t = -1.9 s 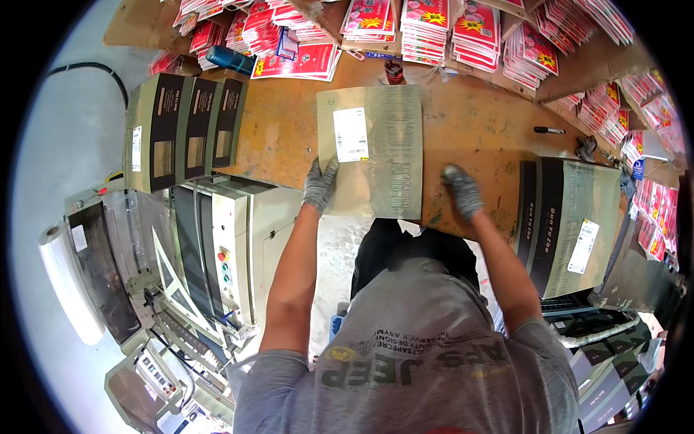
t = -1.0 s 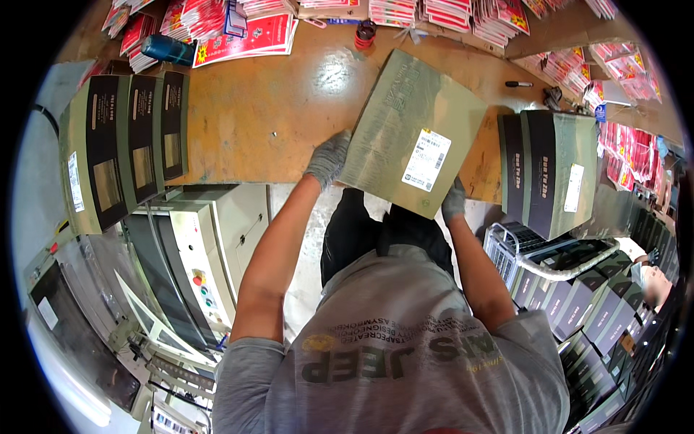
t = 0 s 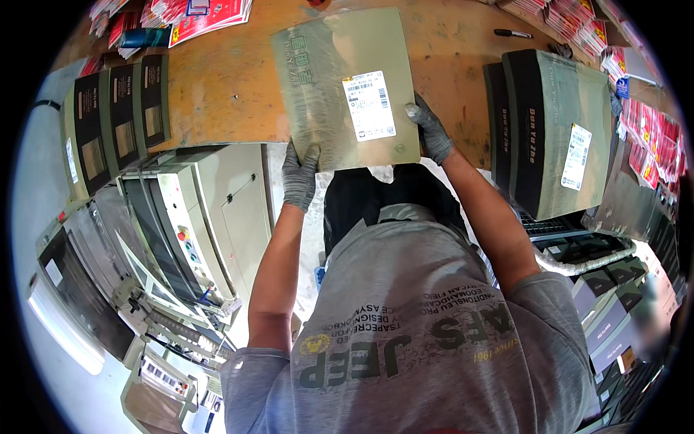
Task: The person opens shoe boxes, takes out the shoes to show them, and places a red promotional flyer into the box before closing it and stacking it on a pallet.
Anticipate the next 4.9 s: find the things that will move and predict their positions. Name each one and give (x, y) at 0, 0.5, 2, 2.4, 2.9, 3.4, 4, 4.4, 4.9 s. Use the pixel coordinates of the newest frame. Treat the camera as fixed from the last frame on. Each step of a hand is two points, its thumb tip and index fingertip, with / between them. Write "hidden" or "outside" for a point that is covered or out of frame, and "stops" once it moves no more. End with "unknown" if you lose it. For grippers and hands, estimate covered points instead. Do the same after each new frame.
olive shoe box with white label: (347, 92) (347, 92) (320, 149) (281, 116) (280, 104) stops
black sneaker: hidden hidden hidden (316, 110) (339, 100) (343, 101) (452, 79) (465, 94) (453, 97)
white tissue paper: hidden hidden hidden (276, 110) (276, 110) (276, 110) (276, 110) (293, 108) (213, 119)
left hand: (318, 145)/(303, 132) (319, 147)/(303, 132) (257, 202)/(252, 180) (187, 76)/(159, 45) (268, 123)/(250, 91) (317, 114)/(299, 71) (379, 104)/(341, 80) (269, 140)/(265, 121) (207, 150)/(202, 133)
right hand: (410, 107)/(395, 92) (411, 107)/(396, 92) (391, 65)/(362, 85) (410, 55)/(365, 56) (347, 84)/(337, 68) (342, 84)/(342, 84) (450, 113)/(465, 107) (450, 121)/(465, 108) (318, 127)/(332, 107)

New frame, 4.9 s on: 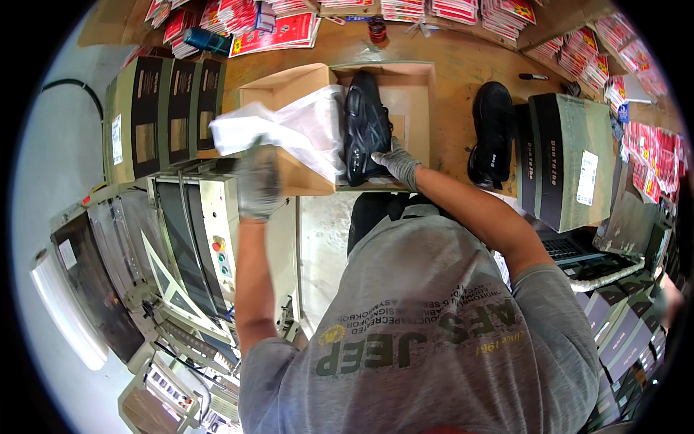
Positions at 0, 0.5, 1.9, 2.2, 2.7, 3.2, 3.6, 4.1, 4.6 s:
black sneaker: (491, 132) (491, 132) (487, 134) (492, 113) (484, 122) (506, 133) (510, 133) (445, 110) (414, 140)
black sneaker with tag: (367, 128) (376, 118) (404, 99) (402, 104) (370, 105) (356, 118) (365, 118) hidden hidden
white tissue paper: (284, 130) (285, 123) (285, 123) (285, 123) (285, 123) (285, 123) (298, 119) (380, 109) (368, 126)
left hand: (273, 159)/(270, 142) (346, 150)/(310, 127) (379, 144)/(394, 112) (408, 163)/(381, 113) (393, 150)/(347, 119) (351, 140)/(296, 125) (328, 114)/(302, 113) (409, 164)/(395, 138) (382, 183)/(363, 159)
right hand: (372, 153)/(383, 137) (391, 120)/(389, 110) (502, 149)/(497, 131) (498, 168)/(510, 115) (501, 169)/(503, 117) (524, 182)/(520, 126) (532, 171)/(530, 124) (422, 54)/(423, 62) (387, 103)/(390, 71)

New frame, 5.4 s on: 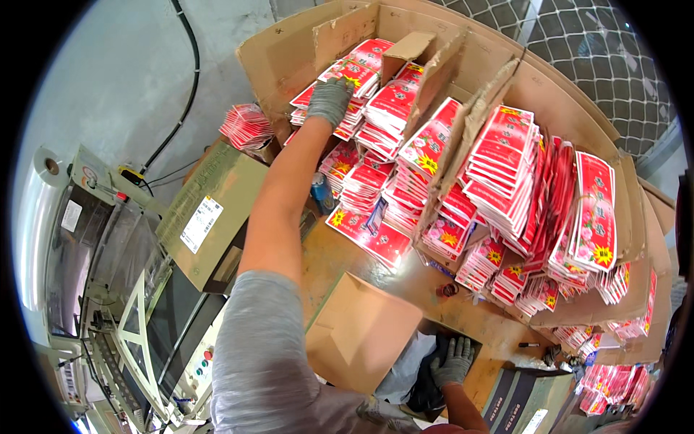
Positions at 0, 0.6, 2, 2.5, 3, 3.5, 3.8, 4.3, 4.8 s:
olive shoe box with white label: (390, 347) (390, 347) (390, 347) (393, 350) (402, 361) (369, 358) (339, 337) (373, 346) (374, 347)
red promotional flyer: (356, 67) (349, 72) (433, 311) (415, 363) hidden hidden hidden hidden hidden
red and black stamp: (447, 290) (447, 290) (447, 290) (447, 290) (447, 290) (447, 290) (447, 290) (447, 289) (397, 328)
left hand: (343, 93)/(347, 84) (313, 102)/(314, 100) (359, 385)/(357, 379) (342, 379)/(343, 373) (359, 393)/(342, 377) (410, 409)/(410, 404) (330, 346)/(306, 331) (347, 346)/(329, 334) (352, 347)/(332, 335)
right hand: (437, 361)/(455, 340) (438, 361)/(456, 341) (445, 322)/(452, 308) (424, 389)/(464, 372) (450, 372)/(445, 357) (409, 340)/(417, 324) (388, 370)/(400, 356) (438, 286)/(457, 279) (390, 330)/(409, 319)

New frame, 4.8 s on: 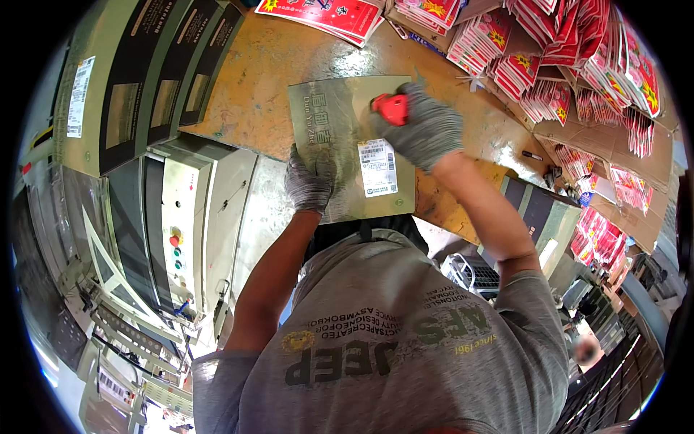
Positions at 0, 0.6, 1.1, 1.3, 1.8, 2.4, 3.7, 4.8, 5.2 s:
olive shoe box with white label: (355, 149) (353, 148) (342, 146) (342, 147) (346, 148) (345, 147) (111, 52) (377, 81) (368, 33)
olive shoe box with white label: (108, 87) (108, 87) (108, 87) (108, 87) (108, 87) (108, 87) (108, 87) (236, 157) (273, 178)
red and black stamp: (390, 107) (456, 110) (442, 81) (442, 76) (442, 76) (442, 76) (442, 76) hidden hidden
left hand: (326, 154)/(296, 146) (326, 154)/(298, 144) (319, 148)/(291, 150) (321, 149)/(293, 150) (319, 148)/(291, 149) (317, 151)/(292, 149) (152, 111)/(163, 94) (238, 140)/(256, 134) (249, 161)/(268, 150)
right hand: (377, 116)/(400, 99) (439, 114)/(442, 104) (431, 76)/(448, 68) (421, 126)/(436, 109) (404, 174)/(396, 146) (398, 175)/(397, 144) (230, 121)/(259, 84) (340, 48)/(338, 57) (327, 44)/(328, 51)

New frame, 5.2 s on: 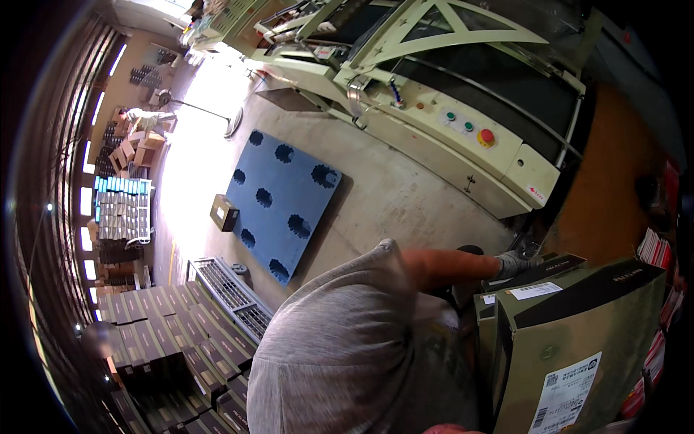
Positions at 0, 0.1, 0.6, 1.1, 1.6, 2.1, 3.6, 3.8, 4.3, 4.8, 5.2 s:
olive shoe box with white label: (575, 347) (568, 343) (491, 296) (350, 208) (258, 190) (232, 171) (253, 161) (238, 158) (229, 162) (220, 167) (215, 169)
olive shoe box with white label: (531, 288) (511, 287) hidden hidden hidden hidden hidden (230, 190) (222, 198) (220, 194) (214, 197)
left hand: (540, 261)/(533, 269) (528, 262)/(523, 270) (389, 251)/(405, 250) (248, 232)/(261, 227) (206, 222)/(215, 216) (195, 207)/(206, 207) (241, 190)/(247, 189) (224, 192)/(228, 188) (215, 201)/(221, 192) (209, 201)/(214, 196) (201, 203)/(203, 198)
right hand: (576, 319)/(571, 318) (577, 318)/(571, 316) (573, 277)/(566, 275) (405, 149)/(408, 153) (266, 139)/(273, 142) (233, 152)/(240, 154) (252, 164)/(258, 164) (251, 178)/(256, 180) (244, 167)/(247, 168) (239, 172)/(243, 176) (222, 163)/(226, 166)

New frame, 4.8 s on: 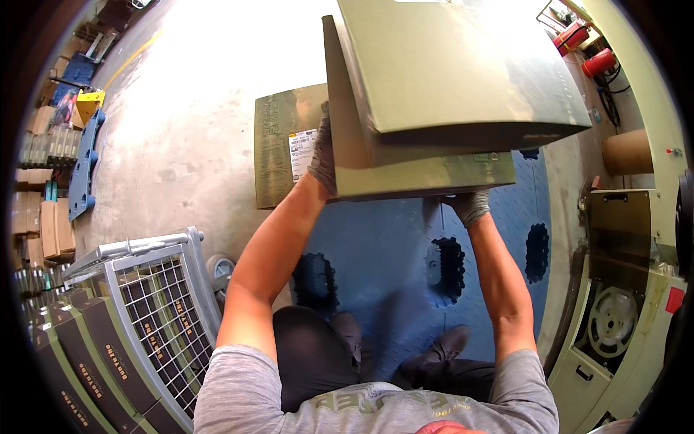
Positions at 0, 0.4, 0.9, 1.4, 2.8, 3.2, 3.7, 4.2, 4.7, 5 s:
olive shoe box with white label: (461, 71) (458, 62) (420, 64) (571, 132) (504, 202) (504, 202) (504, 202) (504, 202) (504, 202) hidden
olive shoe box with white label: (418, 168) (409, 165) (409, 165) (409, 165) (544, 121) (502, 134) (502, 142) (513, 140) (509, 141) (460, 127)
olive shoe box with white label: (418, 195) (405, 181) (405, 181) (405, 181) (405, 181) (387, 110) (400, 119) (412, 120) (292, 126) (293, 131)
left hand: (340, 109)/(371, 114) (303, 72)/(322, 64) (298, 30)/(343, 34) (313, 99)/(321, 95) (476, 106)/(447, 82) (357, 126)/(349, 124) (374, 142)/(363, 134) (368, 153)/(377, 145) (226, 168)/(248, 158) (220, 174)/(237, 167)
right hand: (485, 165)/(458, 159) (521, 120)/(496, 118) (518, 34)/(493, 34) (649, 156)/(634, 117) (602, 155)/(583, 138) (547, 160)/(530, 144) (543, 160)/(533, 151) (555, 178)/(535, 172) (556, 177)/(538, 171) (520, 167)/(504, 160)

